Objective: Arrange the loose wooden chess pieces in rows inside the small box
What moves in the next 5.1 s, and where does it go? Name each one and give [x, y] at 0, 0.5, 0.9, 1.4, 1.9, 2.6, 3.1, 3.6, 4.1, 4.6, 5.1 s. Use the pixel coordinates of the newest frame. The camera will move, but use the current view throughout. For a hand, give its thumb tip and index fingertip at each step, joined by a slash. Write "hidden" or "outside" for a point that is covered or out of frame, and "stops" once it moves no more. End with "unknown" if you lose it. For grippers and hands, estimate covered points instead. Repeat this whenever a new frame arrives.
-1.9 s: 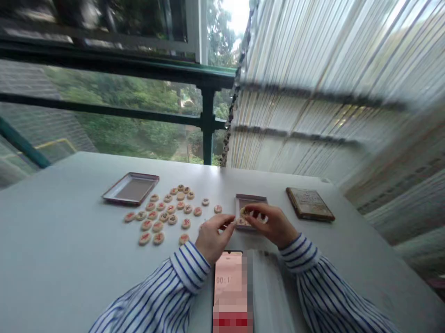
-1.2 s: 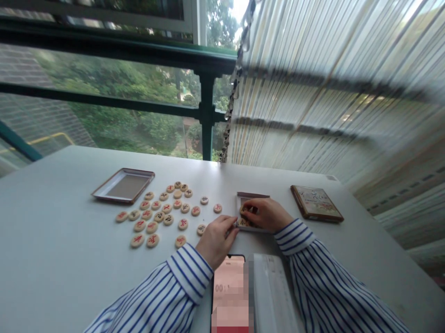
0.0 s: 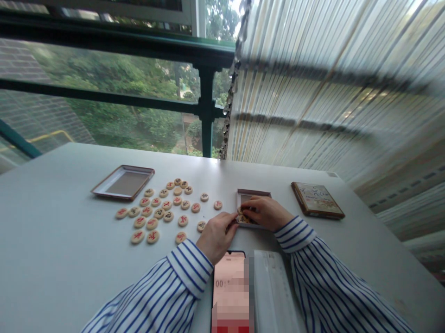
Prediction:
round wooden chess piece with black character: [201, 226] [201, 226] [201, 226] [201, 226] [201, 226] [201, 226] [201, 226] [202, 225] [204, 221] [207, 221] [222, 218]
left hand: [236, 224]/[243, 216] [236, 224]/[242, 215] [236, 224]/[242, 215] [236, 225]/[242, 215] [235, 220]/[238, 211] [202, 216]/[204, 208] [202, 227]/[205, 218] [202, 230]/[205, 218] [204, 224]/[206, 211] [208, 223]/[210, 211] [222, 221]/[225, 208]
right hand: [244, 211]/[239, 209] [244, 212]/[239, 209] [244, 212]/[239, 210] [244, 212]/[240, 211] [246, 209]/[243, 207] [241, 203]/[235, 200] [223, 220]/[218, 218] [224, 219]/[220, 217] [226, 217]/[219, 211] [234, 213]/[227, 208] [250, 211]/[244, 207]

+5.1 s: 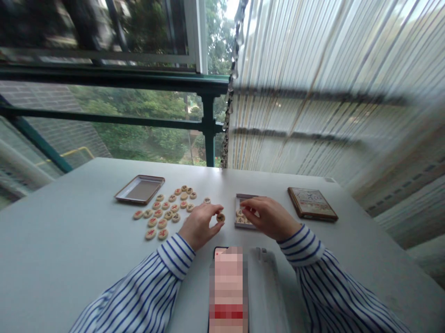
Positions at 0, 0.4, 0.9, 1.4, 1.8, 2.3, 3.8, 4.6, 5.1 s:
round wooden chess piece with black character: [220, 217] [237, 205] [241, 206] [244, 207] [244, 206] [245, 203] [243, 202] [247, 209] [247, 212]
left hand: [221, 221]/[224, 209] [236, 210]/[237, 201] [242, 209]/[240, 202] [244, 213]/[243, 206] [245, 212]/[240, 204] [245, 208]/[243, 204] [243, 201]/[245, 201] [237, 202]/[237, 201] [236, 208]/[238, 204]
right hand: [244, 211]/[240, 208] [250, 205]/[249, 208] [251, 201]/[249, 204] [246, 206]/[244, 207] [246, 205]/[245, 205] [247, 203]/[245, 203] [245, 208]/[241, 201] [249, 211]/[247, 209] [248, 213]/[248, 212]

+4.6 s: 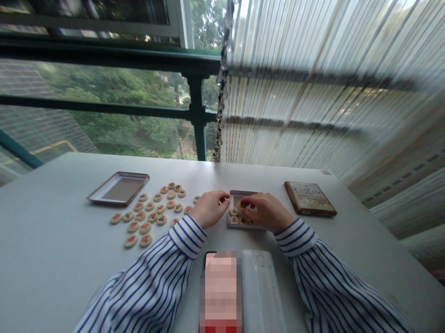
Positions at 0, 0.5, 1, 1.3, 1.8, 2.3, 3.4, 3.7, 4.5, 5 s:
left hand: [230, 200]/[231, 198] [230, 206]/[231, 201] [229, 207]/[233, 201] [229, 207]/[233, 201] [229, 207]/[233, 201] [229, 207]/[233, 200] [229, 207]/[233, 200] [227, 203]/[230, 197] [214, 187]/[215, 182] [193, 179]/[194, 173]
right hand: [243, 209]/[241, 207] [243, 211]/[243, 210] [242, 212]/[243, 211] [243, 212]/[241, 210] [243, 213]/[241, 213] [245, 214]/[242, 214] [246, 212]/[241, 210] [251, 202]/[246, 200] [253, 195]/[246, 194] [252, 195]/[246, 192]

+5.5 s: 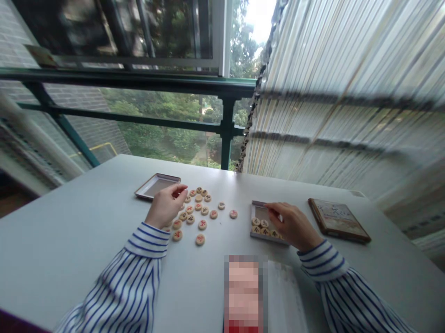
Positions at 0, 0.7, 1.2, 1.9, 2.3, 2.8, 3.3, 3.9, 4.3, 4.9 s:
round wooden chess piece with black character: [164, 213] [164, 213] [164, 213] [164, 210] [165, 210] [172, 204] [184, 206] [220, 209] [251, 201] [254, 203]
left hand: [188, 191]/[188, 188] [171, 199]/[171, 196] [159, 203]/[161, 201] [164, 214]/[169, 209] [165, 213]/[170, 205] [177, 208]/[178, 197] [188, 209]/[189, 199] [222, 213]/[223, 203] [254, 207]/[254, 193] [258, 210]/[256, 199]
right hand: [270, 213]/[264, 208] [243, 210]/[238, 207] [215, 207]/[213, 205] [197, 212]/[194, 212] [198, 215]/[193, 213] [200, 212]/[194, 211] [215, 205]/[210, 204] [248, 212]/[242, 209] [265, 204]/[260, 205] [261, 206]/[257, 207]

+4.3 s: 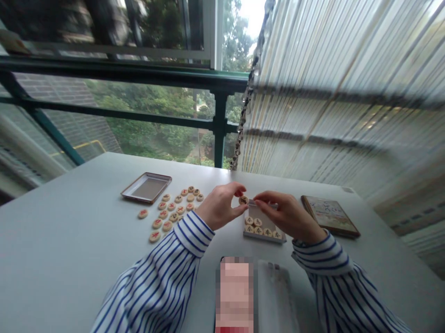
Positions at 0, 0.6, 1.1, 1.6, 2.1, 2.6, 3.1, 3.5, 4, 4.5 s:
round wooden chess piece with black character: [243, 200] [246, 202] [249, 205] [249, 206] [249, 206] [248, 202] [249, 205] stops
left hand: [247, 206]/[247, 192] [251, 209]/[249, 198] [253, 211]/[251, 199] [250, 202]/[251, 205] [249, 203]/[250, 203] [250, 201]/[250, 201] [250, 202]/[250, 203] [251, 204]/[249, 202] [249, 200]/[251, 201] [250, 205]/[251, 206]
right hand: [258, 203]/[253, 204] [254, 205]/[250, 206] [254, 206]/[250, 204] [252, 207]/[248, 206] [252, 206]/[249, 204] [252, 207]/[248, 202] [253, 207]/[247, 203] [253, 206]/[247, 203] [251, 208]/[247, 202] [252, 212]/[249, 207]

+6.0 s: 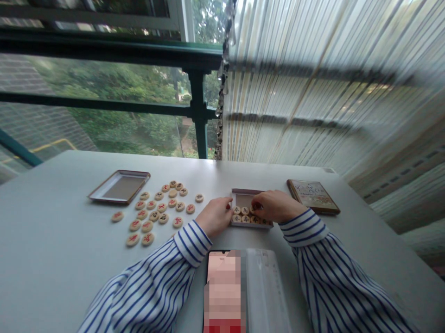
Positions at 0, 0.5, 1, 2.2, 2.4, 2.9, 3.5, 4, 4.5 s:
left hand: [234, 211]/[236, 202] [233, 211]/[236, 201] [233, 211]/[236, 201] [233, 212]/[236, 202] [232, 207]/[231, 195] [195, 173]/[192, 164] [167, 185]/[166, 180] [141, 196]/[142, 194] [133, 201]/[134, 197]
right hand: [257, 210]/[255, 210] [257, 211]/[254, 210] [259, 211]/[254, 212] [250, 210]/[246, 210] [252, 205]/[247, 203] [247, 194]/[244, 194] [248, 188]/[244, 187] [244, 189]/[239, 186] [228, 196]/[224, 192]

